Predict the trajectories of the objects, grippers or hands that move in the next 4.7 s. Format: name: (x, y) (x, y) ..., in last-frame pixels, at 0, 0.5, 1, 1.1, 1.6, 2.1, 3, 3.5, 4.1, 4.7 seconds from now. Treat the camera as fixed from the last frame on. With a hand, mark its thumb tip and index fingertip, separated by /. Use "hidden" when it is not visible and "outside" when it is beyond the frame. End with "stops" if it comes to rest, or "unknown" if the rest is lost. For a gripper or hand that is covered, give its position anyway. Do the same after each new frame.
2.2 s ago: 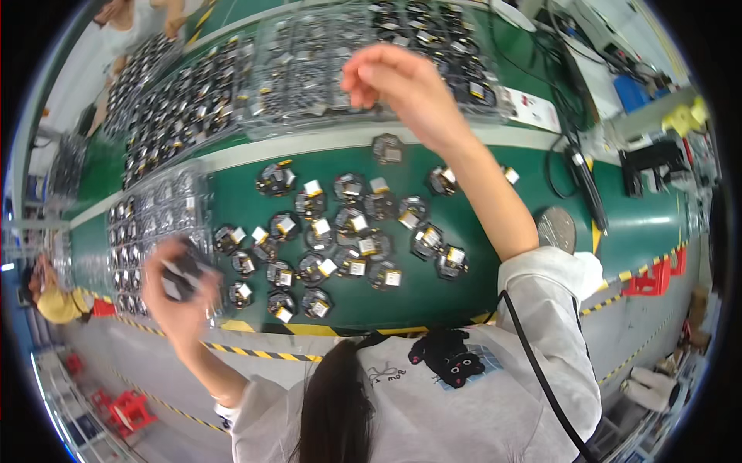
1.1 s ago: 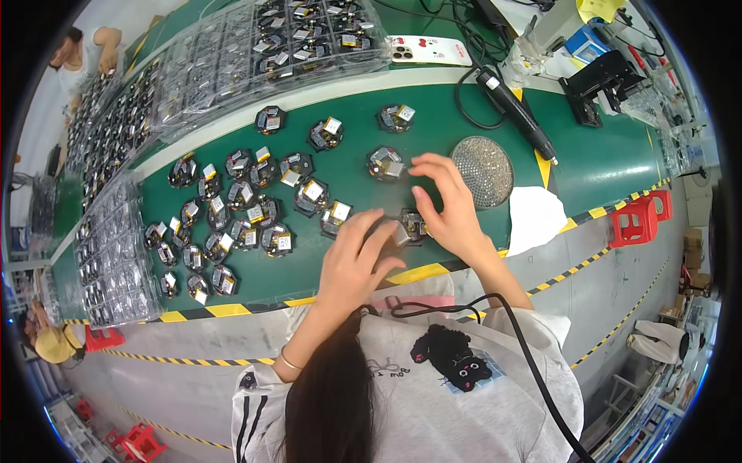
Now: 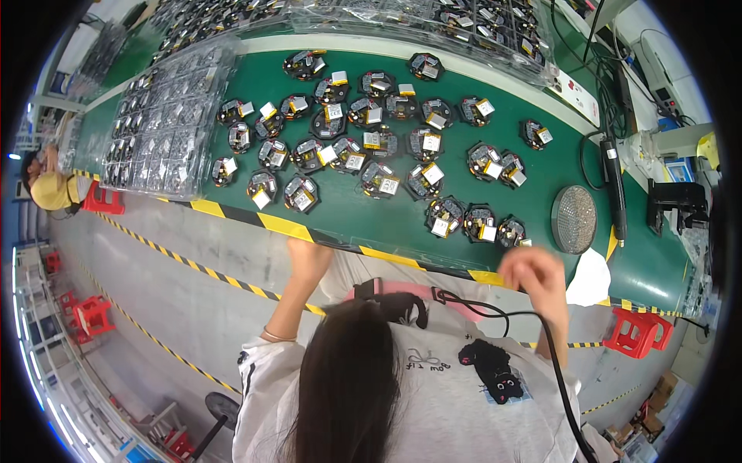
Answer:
left hand: (335, 231)/(334, 218) (372, 264)/(365, 242) (363, 249)/(361, 241) (362, 248)/(359, 241) (342, 227)/(345, 211) (282, 248)/(294, 233) (265, 130)/(257, 99) (275, 145)/(265, 105) (371, 177)/(396, 145) (490, 248)/(521, 227)
right hand: (516, 261)/(509, 264) (467, 287)/(468, 281) (458, 293)/(463, 289) (458, 288)/(463, 284) (466, 261)/(462, 249) (491, 304)/(492, 293) (404, 164)/(424, 104) (429, 145)/(437, 104) (586, 263)/(614, 249) (546, 249)/(595, 188)

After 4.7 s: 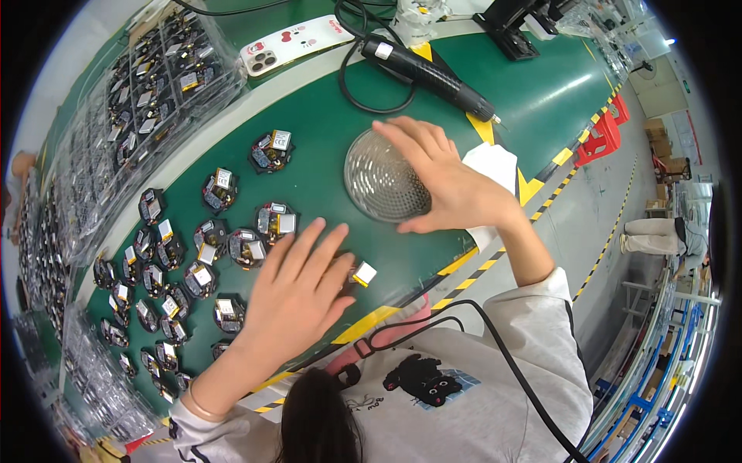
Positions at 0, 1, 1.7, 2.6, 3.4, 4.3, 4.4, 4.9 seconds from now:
black electric screwdriver: (429, 78) (429, 78) (429, 78) (415, 63) (460, 130) (415, 178) stops
round gray screw dish: (388, 175) (370, 155) (368, 160) (393, 174) stops
black watch case with battery: (345, 273) hidden (335, 252) (334, 253) (348, 226) (342, 227) stops
right hand: (404, 226)/(392, 114) (376, 221)/(397, 101) (374, 227)/(396, 104) (424, 87)/(434, 64) (588, 151)/(476, 28) (538, 236)/(412, 99) (536, 222)/(400, 91) (548, 218)/(408, 101)

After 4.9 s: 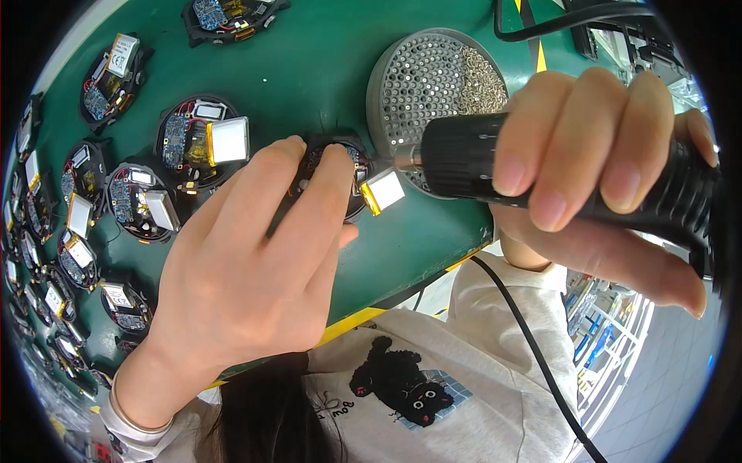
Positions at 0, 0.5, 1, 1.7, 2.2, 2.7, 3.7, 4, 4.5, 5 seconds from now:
black electric screwdriver: (562, 171) (593, 169) (574, 168) (586, 214) (562, 200) (560, 237) (666, 304) (658, 288) (611, 344) (597, 380)
black watch case with battery: (334, 178) (337, 176) (344, 172) (345, 172) (336, 167) (341, 164) (354, 182) (361, 197) (422, 345) (422, 345)
left hand: (320, 235)/(332, 171) (319, 244)/(334, 172) (320, 243)/(336, 174) (327, 247)/(337, 177) (328, 248)/(327, 176) (334, 246)/(339, 178) (352, 216)/(348, 168) (380, 262)/(394, 202) unknown

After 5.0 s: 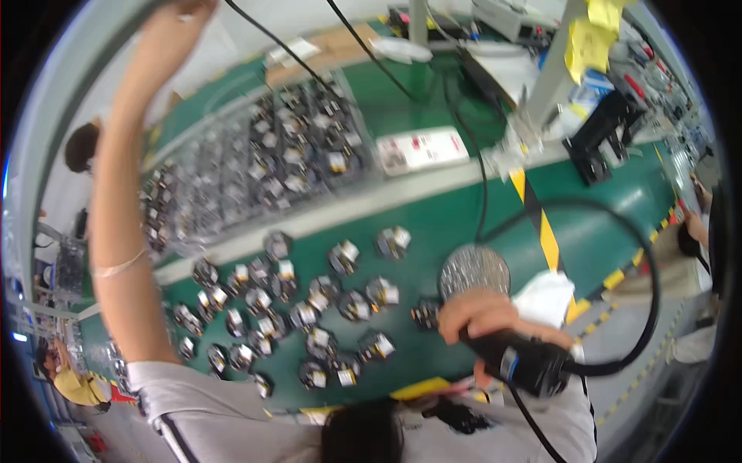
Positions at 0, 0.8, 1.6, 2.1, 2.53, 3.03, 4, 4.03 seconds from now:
black electric screwdriver: (518, 359) (484, 265) (500, 261) (503, 263) (498, 264) (511, 267) (526, 266) (536, 271)
left hand: (207, 5)/(206, 0) (415, 326)/(424, 305) (417, 325)/(425, 304) (416, 326)/(419, 305) (417, 325)/(428, 304) (411, 329)/(424, 304) (419, 333)/(427, 307) (419, 334)/(427, 307)
right hand: (462, 352)/(470, 338) (469, 349)/(448, 258) (493, 324)/(459, 258) (492, 325)/(461, 259) (487, 333)/(454, 256) (491, 333)/(462, 259) (487, 333)/(462, 253) (490, 335)/(465, 253)

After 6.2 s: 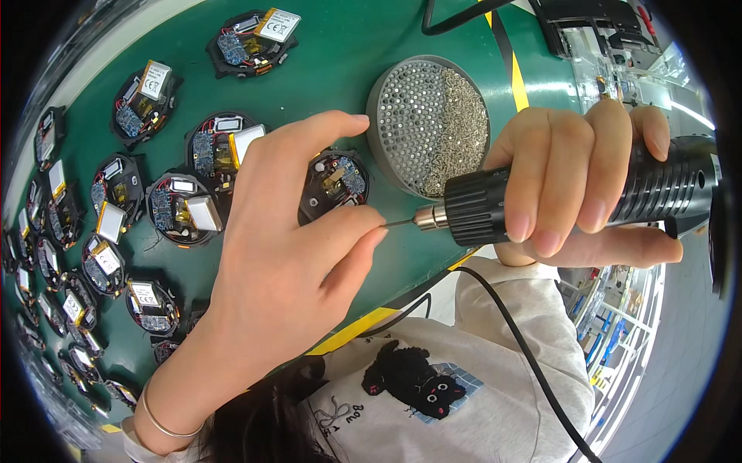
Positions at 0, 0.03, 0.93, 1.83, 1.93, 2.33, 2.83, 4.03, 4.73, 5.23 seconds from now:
black electric screwdriver: (574, 194) (576, 195) (566, 214) (560, 216) (556, 214) (559, 199) (533, 201) (550, 146) (528, 186) (531, 198)
black watch case with battery: (334, 185) (334, 185) (334, 185) (334, 185) (334, 185) (363, 195) (370, 183) (358, 200) (363, 197) (377, 193)
left hand: (357, 232)/(368, 218) (356, 233)/(367, 220) (350, 244)/(368, 233) (360, 250)/(377, 239) (363, 251)/(375, 236) (341, 225)/(357, 199) (339, 224)/(361, 176) (331, 239)/(362, 181) (335, 242)/(361, 182) (346, 242)/(367, 185)
right hand: (662, 278)/(674, 166) (660, 278)/(672, 168) (681, 272)/(674, 168) (686, 263)/(674, 166) (681, 259)/(667, 162) (659, 330)/(679, 210) (629, 358)/(585, 230) (642, 262)/(583, 136) (647, 345)/(586, 240) (642, 365)/(597, 285)

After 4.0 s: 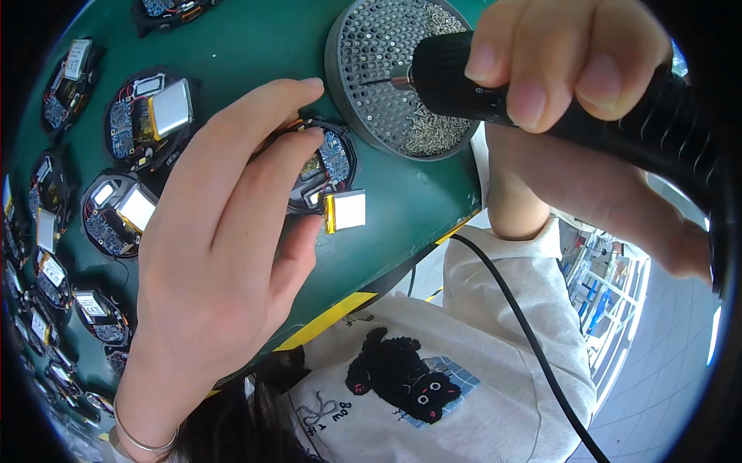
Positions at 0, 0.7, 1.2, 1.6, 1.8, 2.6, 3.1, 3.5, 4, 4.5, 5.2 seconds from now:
black electric screwdriver: (562, 98) (540, 145) (549, 162) (565, 166) (597, 77) (568, 148) (550, 145) (547, 146) (571, 95) (585, 100) (561, 193)
black watch case with battery: (313, 166) (321, 161) (339, 155) (342, 151) (323, 127) (243, 36) stops
black watch case with battery: (147, 118) (147, 118) (147, 118) (147, 118) (147, 118) (317, 174) (331, 165) (334, 164) (333, 161) (333, 161) (325, 166)
left hand: (282, 216)/(311, 141) (287, 219)/(309, 143) (301, 219)/(317, 146) (305, 219)/(321, 143) (258, 176)/(256, 73) (302, 235)/(324, 176) (302, 224)/(326, 160) (303, 230)/(330, 164) (297, 228)/(328, 164) (295, 219)/(329, 159) (317, 231)/(317, 159)
right hand: (661, 254)/(614, 87) (662, 358)/(671, 264) unknown

